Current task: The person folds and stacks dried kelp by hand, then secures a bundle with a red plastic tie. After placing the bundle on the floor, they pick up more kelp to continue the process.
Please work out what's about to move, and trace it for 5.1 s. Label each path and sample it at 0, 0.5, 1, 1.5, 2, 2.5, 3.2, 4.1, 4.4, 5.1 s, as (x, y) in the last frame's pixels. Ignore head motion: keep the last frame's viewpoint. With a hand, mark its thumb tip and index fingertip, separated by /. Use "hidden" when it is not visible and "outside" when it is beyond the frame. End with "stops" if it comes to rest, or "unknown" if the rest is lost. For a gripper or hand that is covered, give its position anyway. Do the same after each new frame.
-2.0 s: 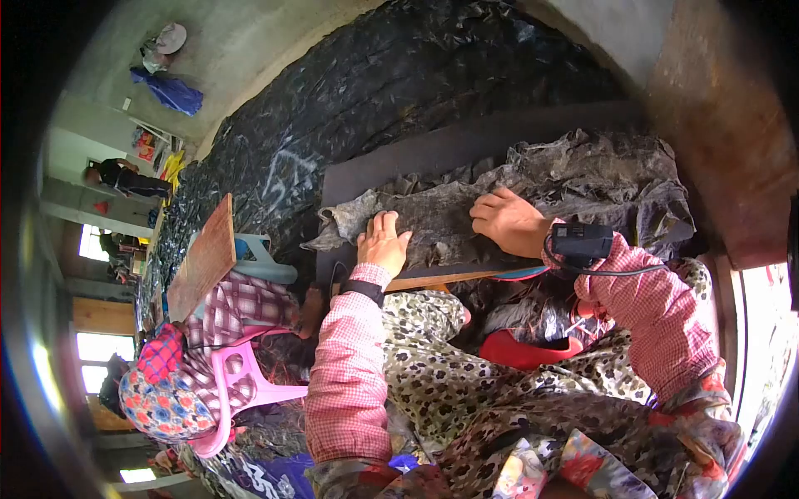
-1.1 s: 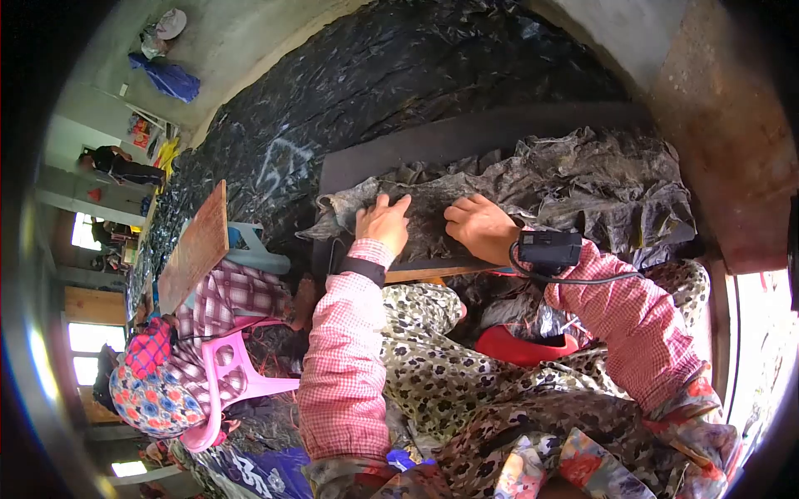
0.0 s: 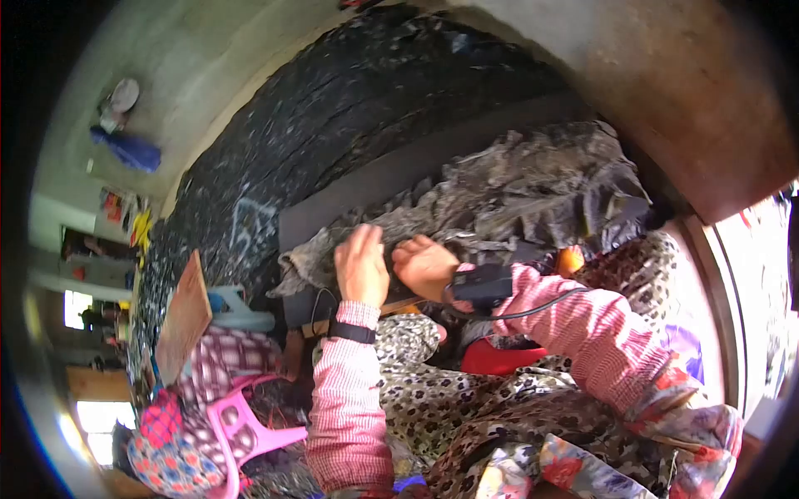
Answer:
dried kelp sheet: (474, 206) (487, 208) (480, 203) (486, 203) (499, 188) (517, 184) (533, 186) (526, 188) (517, 189) (523, 183)
left hand: (381, 248)/(376, 227) (416, 249)/(418, 223) (416, 248)/(419, 221) (425, 252)/(419, 223) (460, 230)/(464, 210) (466, 227)/(467, 187) unknown
right hand: (405, 278)/(399, 266) (514, 209)/(505, 202) (492, 218)/(487, 208) (494, 255)/(499, 236) (494, 244)/(490, 233) (513, 247)/(504, 225) (559, 189)/(559, 188) (561, 242)/(558, 238) (543, 233)/(540, 217) (536, 245)/(530, 235)

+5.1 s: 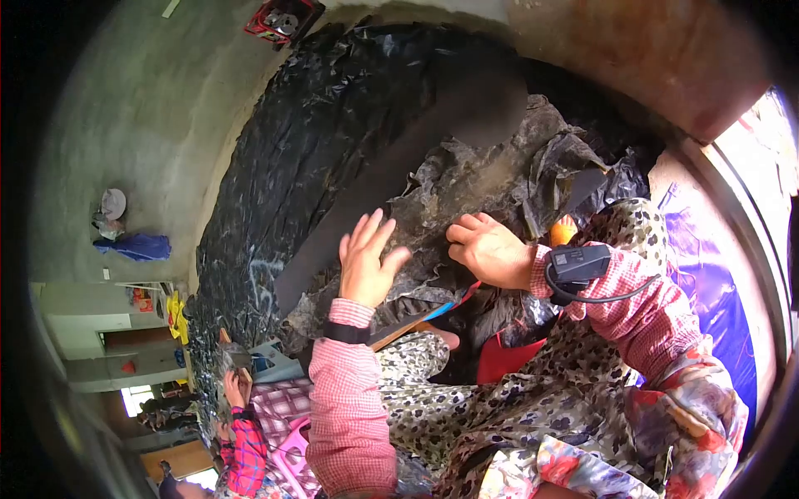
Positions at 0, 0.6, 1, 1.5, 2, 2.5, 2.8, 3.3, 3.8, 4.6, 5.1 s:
dried kelp sheet: (439, 207) (459, 199) (467, 192) (483, 186) (489, 181) (485, 177) (483, 175) (475, 183) (473, 183) (459, 184) (462, 187)
left hand: (403, 256)/(390, 220) (447, 255)/(440, 210) (432, 237)/(430, 214) (487, 235)/(498, 199) unknown
right hand: (471, 266)/(463, 258) (510, 224)/(500, 207) (521, 226)/(520, 213) (566, 160)/(558, 148) (565, 110)/(563, 102) (526, 91)/(525, 89) (529, 82)/(533, 80) (505, 109)/(502, 98) (497, 136)/(492, 130) (491, 108)/(488, 105) (572, 175)/(564, 165)

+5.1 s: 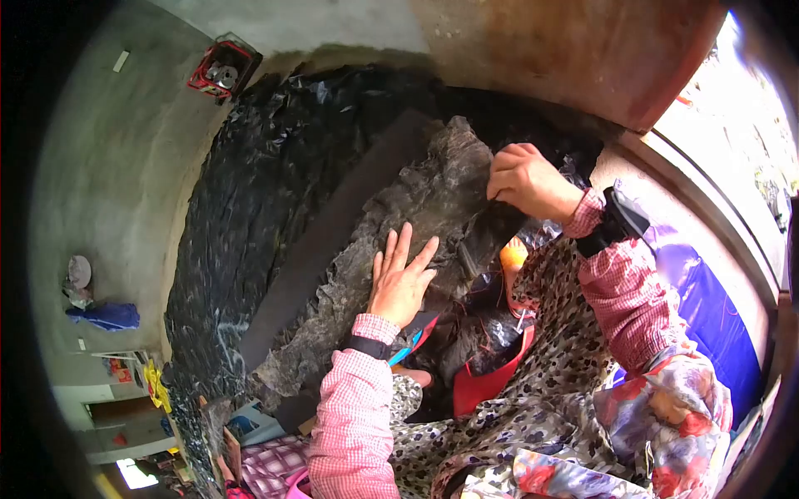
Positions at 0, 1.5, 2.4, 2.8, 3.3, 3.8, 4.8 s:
dried kelp sheet: (395, 235) (395, 247) (384, 257) (380, 258) (366, 278) (368, 267) (364, 280)
left hand: (430, 274)/(435, 240) (413, 292)/(415, 289) (388, 288)/(364, 253) (390, 287)/(373, 252) (310, 296)/(305, 286) (307, 296)/(303, 296) (349, 309)/(338, 287)
right hand: (500, 202)/(491, 194) (461, 251)/(450, 241) (437, 289)/(431, 284) (435, 290)/(433, 284) (380, 299)/(358, 277) (378, 297)/(359, 273) (360, 330)/(334, 299)

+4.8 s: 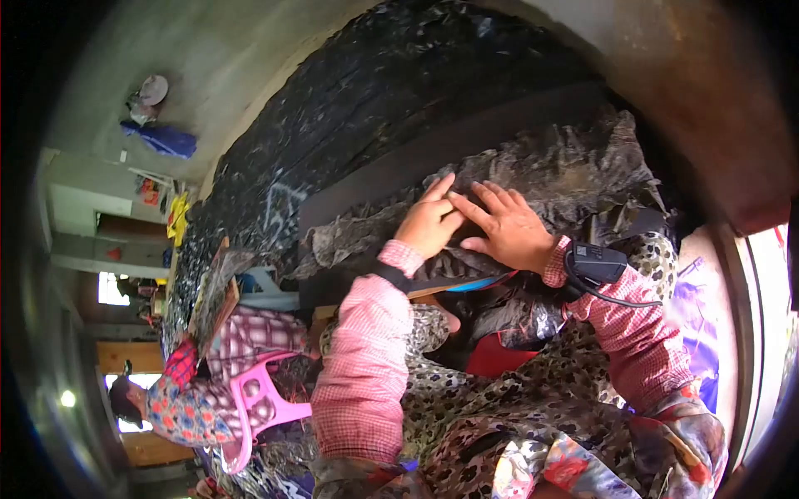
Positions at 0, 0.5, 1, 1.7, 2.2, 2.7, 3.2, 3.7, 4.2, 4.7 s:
dried kelp sheet: (493, 197) (474, 214) (469, 216) (470, 217) (473, 212) (465, 216) (478, 211) (488, 206) stops
left hand: (460, 216)/(459, 192) (345, 274)/(340, 248) (358, 245)/(360, 247) unknown
right hand: (466, 240)/(459, 198) (476, 246)/(450, 226) (484, 252)/(457, 239) (450, 282)/(432, 253) (455, 282)/(439, 255) stops

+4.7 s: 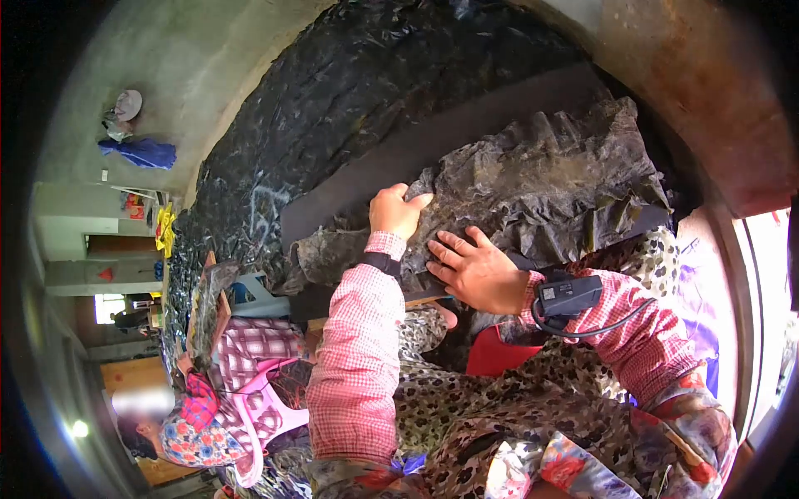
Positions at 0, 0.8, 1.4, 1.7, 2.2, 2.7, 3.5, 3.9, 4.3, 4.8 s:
dried kelp sheet: (477, 202) (475, 207) (458, 205) (467, 203) (490, 172) (481, 161) (455, 230) stops
dried kelp sheet: hidden hidden hidden hidden hidden hidden hidden hidden (637, 154) (685, 86)
left hand: (420, 196)/(400, 199) (419, 246)/(412, 220) (433, 241)/(438, 207) (439, 243)/(437, 209) (494, 241)/(499, 204) (496, 252)/(507, 216) unknown
right hand: (450, 290)/(433, 263) (451, 290)/(432, 263) (450, 292)/(430, 266) (515, 232)/(503, 199) (539, 256)/(533, 225) (654, 191)/(648, 175) unknown

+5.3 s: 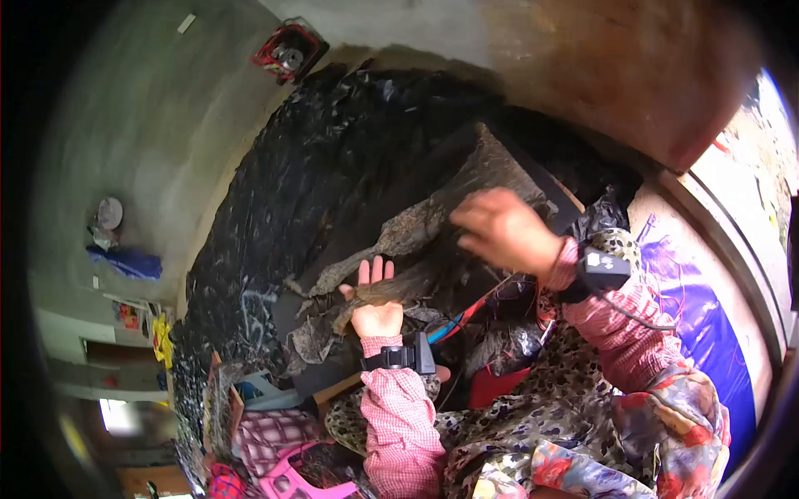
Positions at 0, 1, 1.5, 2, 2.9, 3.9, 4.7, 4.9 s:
dried kelp sheet: (437, 225) (420, 236) (408, 250) (386, 270) (429, 228) (482, 208) (477, 220) (476, 227)
left hand: (337, 287)/(365, 261) (359, 290)/(357, 274) (351, 313)/(341, 299) (324, 342)/(317, 336) (351, 308)/(339, 283) (475, 153)/(468, 155) (514, 190)/(502, 152) (513, 191)/(499, 151)
right hand: (465, 246)/(456, 220) (485, 231)/(476, 209) (488, 232)/(479, 213) (489, 230)/(478, 211) (506, 199)/(501, 183) (550, 209)/(548, 188) (559, 205)/(554, 194) (544, 212)/(538, 201)

